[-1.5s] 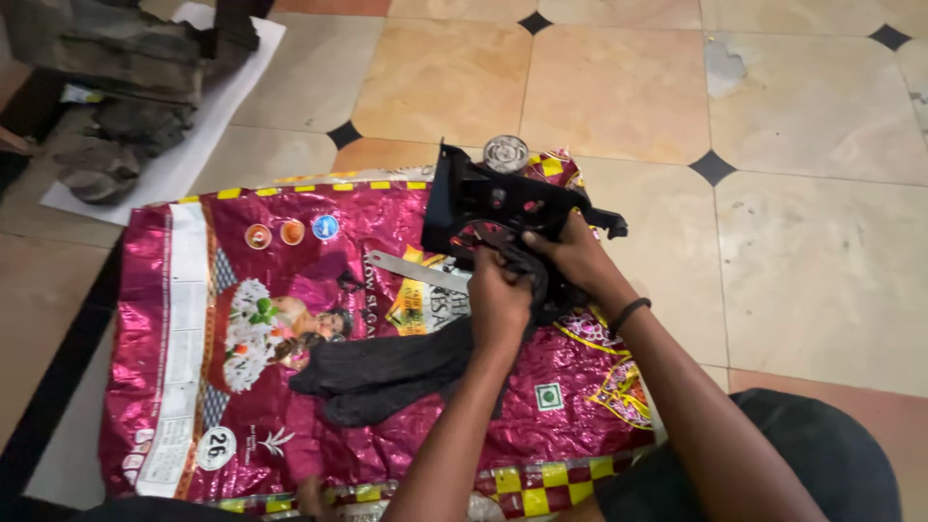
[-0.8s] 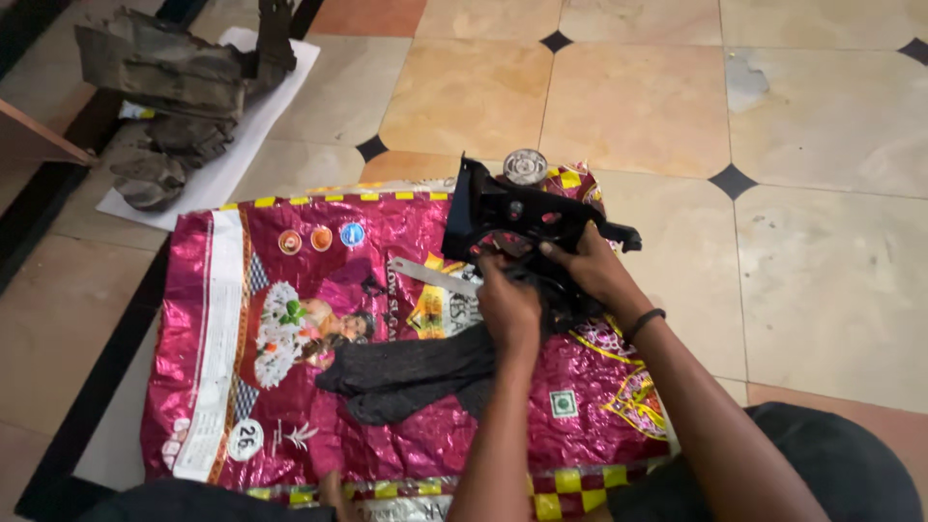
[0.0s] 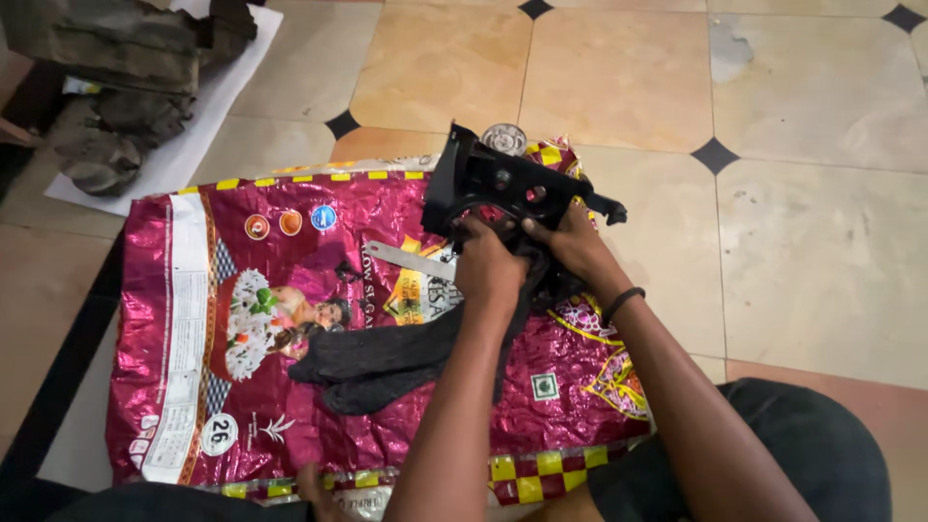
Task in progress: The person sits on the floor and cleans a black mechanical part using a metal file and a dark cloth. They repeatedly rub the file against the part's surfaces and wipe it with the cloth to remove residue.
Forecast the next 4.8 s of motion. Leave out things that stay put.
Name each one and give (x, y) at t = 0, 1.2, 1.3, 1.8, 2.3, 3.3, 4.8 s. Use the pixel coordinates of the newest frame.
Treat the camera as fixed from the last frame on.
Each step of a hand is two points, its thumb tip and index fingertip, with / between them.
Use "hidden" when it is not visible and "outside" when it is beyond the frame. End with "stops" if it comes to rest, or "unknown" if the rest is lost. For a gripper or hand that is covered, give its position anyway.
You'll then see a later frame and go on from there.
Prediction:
dark cloth: (406, 357) (410, 351) (404, 348) (477, 346) (437, 356) (409, 365) (396, 358)
left hand: (524, 258)/(453, 218) (549, 297)/(551, 293) (549, 296)/(556, 294) (484, 285)/(489, 277) (554, 328)/(560, 307) (522, 319)/(539, 302) (546, 287)/(541, 274)
right hand: (520, 225)/(524, 213) (522, 222)/(539, 195) (521, 222)/(538, 195) (526, 218)/(529, 195) (529, 219)/(537, 198) (525, 219)/(528, 206) (525, 225)/(525, 209)

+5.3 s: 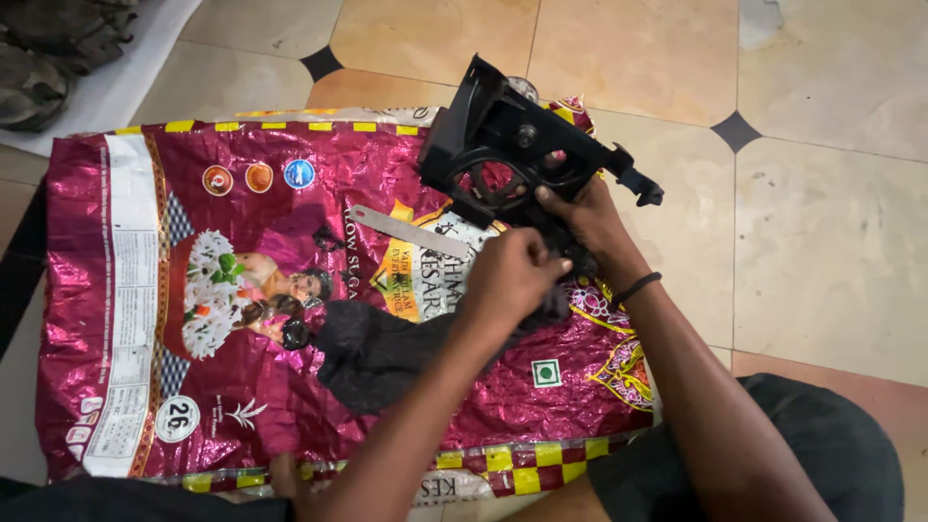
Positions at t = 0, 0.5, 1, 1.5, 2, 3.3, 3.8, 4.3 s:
black plastic mechanical housing: (526, 158) (528, 153) (529, 156) (526, 153) (524, 153) (536, 157) (566, 138) (564, 138)
dark cloth: (406, 351) (417, 348) (405, 352) (387, 352) (391, 351) (383, 351) (390, 341) (399, 353)
left hand: (566, 266)/(541, 266) (568, 290)/(579, 267) (545, 313)/(553, 274) (501, 271)/(508, 256) (531, 288)/(528, 279) (504, 299)/(519, 298) (515, 257)/(500, 236) (525, 256)/(503, 258)
right hand: (537, 192)/(537, 173) (539, 191)/(541, 169) (540, 192)/(543, 168) (537, 191)/(537, 173) (534, 192)/(539, 170) (543, 183)/(543, 183) (566, 177)/(553, 173) (556, 181)/(548, 177)

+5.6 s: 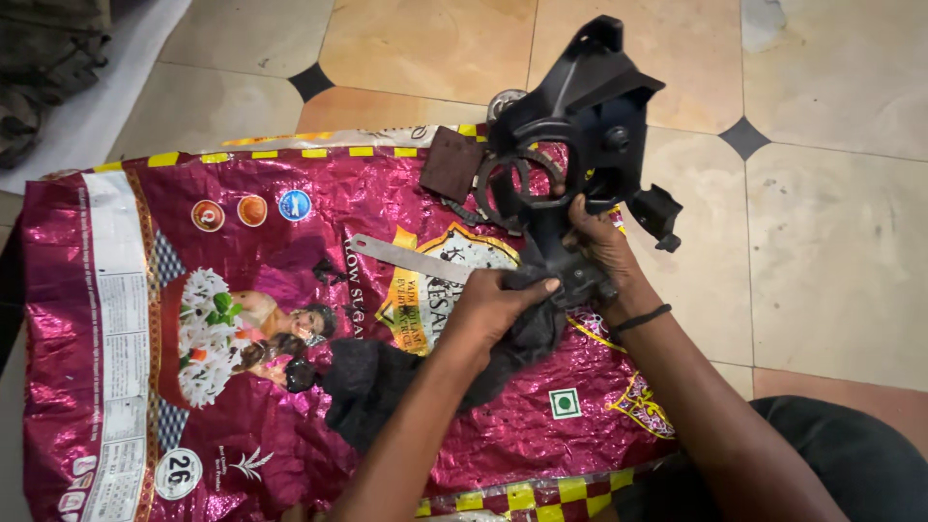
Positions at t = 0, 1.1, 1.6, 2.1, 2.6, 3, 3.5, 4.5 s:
black plastic mechanical housing: (580, 149) (524, 156) (548, 150) (520, 152) (537, 149) (557, 147) (565, 137) (569, 138)
dark cloth: (406, 380) (403, 387) (404, 386) (413, 383) (411, 380) (388, 378) (478, 396) (478, 396)
flat metal file: (413, 261) (413, 261) (413, 261) (413, 261) (413, 261) (413, 261) (419, 264) (564, 351)
left hand: (553, 287)/(546, 287) (501, 247)/(493, 268) (528, 273)/(518, 265) (491, 243)/(499, 270) (529, 282)/(519, 254) (511, 345)/(514, 306) (392, 278)/(401, 234) (551, 356)/(555, 339)
right hand: (574, 194)/(564, 199) (532, 194)/(516, 197) (556, 184)/(538, 193) (529, 198)/(511, 204) (552, 190)/(535, 193) (571, 185)/(551, 185) (580, 177)/(559, 177) (580, 176)/(556, 189)

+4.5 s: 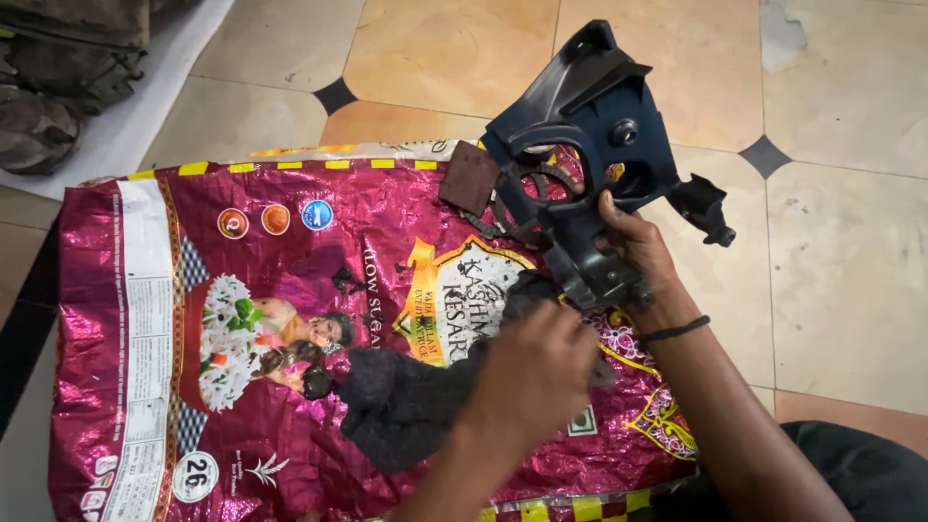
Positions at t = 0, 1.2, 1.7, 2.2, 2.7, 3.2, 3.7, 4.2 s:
black plastic mechanical housing: (592, 151) (537, 195) (528, 199) (528, 197) (527, 207) stops
flat metal file: (587, 364) (503, 376) (471, 386) (513, 314) (515, 309) (548, 331) (547, 340) (518, 334)
left hand: (574, 369)/(578, 352) (499, 365)/(495, 370) (457, 379)/(451, 373) (496, 307)/(487, 298) (514, 306)/(515, 303) (544, 330)/(544, 326) (539, 348)/(536, 329) (525, 336)/(527, 331)
right hand: (603, 189)/(579, 201) (551, 232)/(535, 232) (549, 236)/(531, 239) (548, 236)/(532, 232) (548, 245)/(536, 243) (551, 246)/(536, 241) (542, 247)/(526, 247) (540, 250)/(528, 255)

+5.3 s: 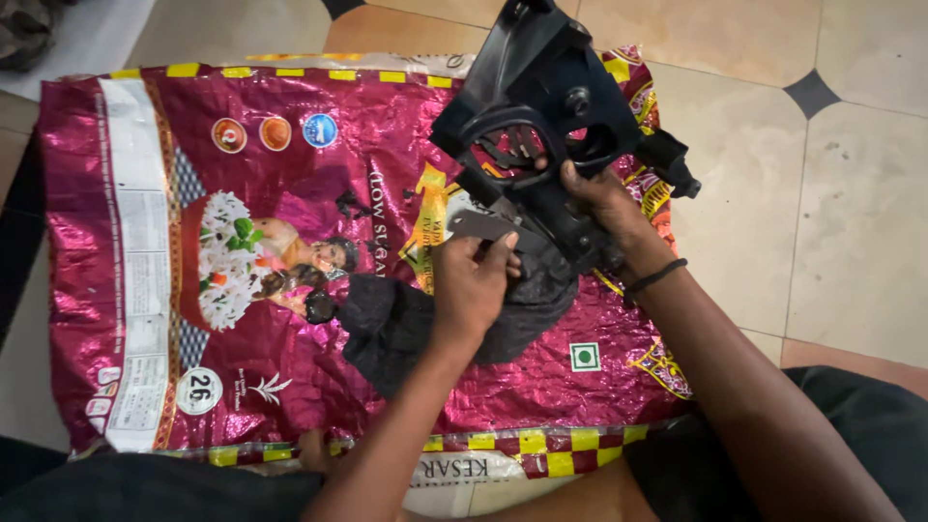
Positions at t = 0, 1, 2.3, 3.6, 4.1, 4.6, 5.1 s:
black plastic mechanical housing: (545, 125) (570, 124) (596, 108) (602, 110) (602, 108) (602, 112) (582, 107)
flat metal file: (496, 231) (517, 235) (542, 236) (538, 229) (552, 244) (567, 260) (535, 237)
left hand: (517, 238)/(519, 246) (535, 242)/(534, 253) (530, 234)/(532, 227) (536, 238)/(541, 233) (536, 238)/(543, 230) (542, 257)/(558, 226) (536, 234)/(531, 235)
right hand: (559, 166)/(545, 167) (577, 167)/(563, 167) (597, 169)/(596, 179) (595, 158)/(592, 176) (600, 164)/(589, 171) (593, 162)/(584, 172) (582, 161)/(574, 164)

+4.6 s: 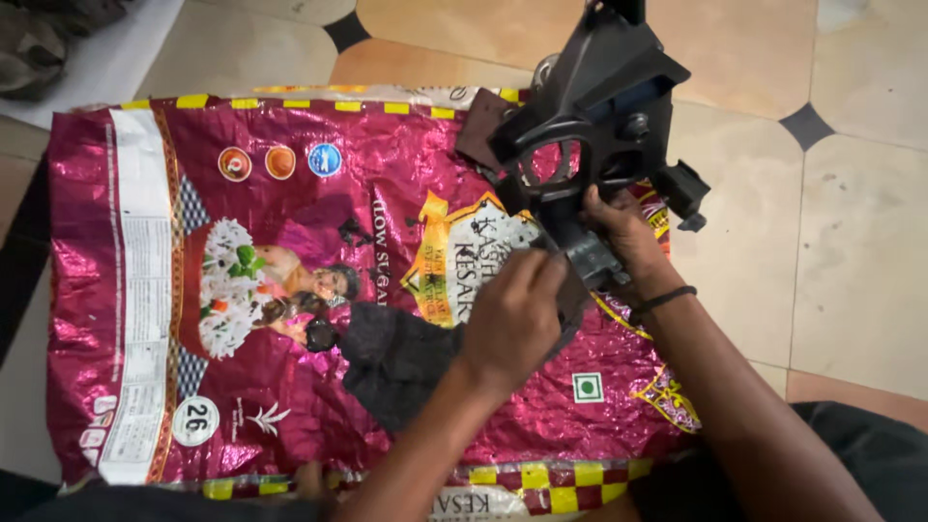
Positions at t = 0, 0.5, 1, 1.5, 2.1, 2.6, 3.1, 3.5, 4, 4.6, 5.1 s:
black plastic mechanical housing: (597, 139) (579, 136) (567, 133) (564, 130) (549, 138) (546, 139) (550, 139) (547, 139) (551, 139) (555, 139) (546, 147)
flat metal file: (566, 287) (533, 262) (558, 281) (541, 247) (544, 256) (544, 261) (512, 248) (502, 245) (514, 250) (526, 257) (500, 249)
left hand: (541, 283)/(556, 253) (534, 260)/(530, 260) (542, 291)/(552, 261) (521, 243)/(521, 237) (539, 251)/(544, 248) (536, 255)/(537, 252) (530, 262)/(530, 266) stops
right hand: (590, 188)/(580, 197) (579, 188)/(570, 190) (577, 185)/(564, 190) (577, 185)/(568, 194) (569, 188)/(560, 192) (563, 190)/(558, 193) (565, 187)/(561, 197) (563, 186)/(568, 205) (570, 192)/(564, 198) (577, 192)/(566, 192) (559, 189)/(568, 206)

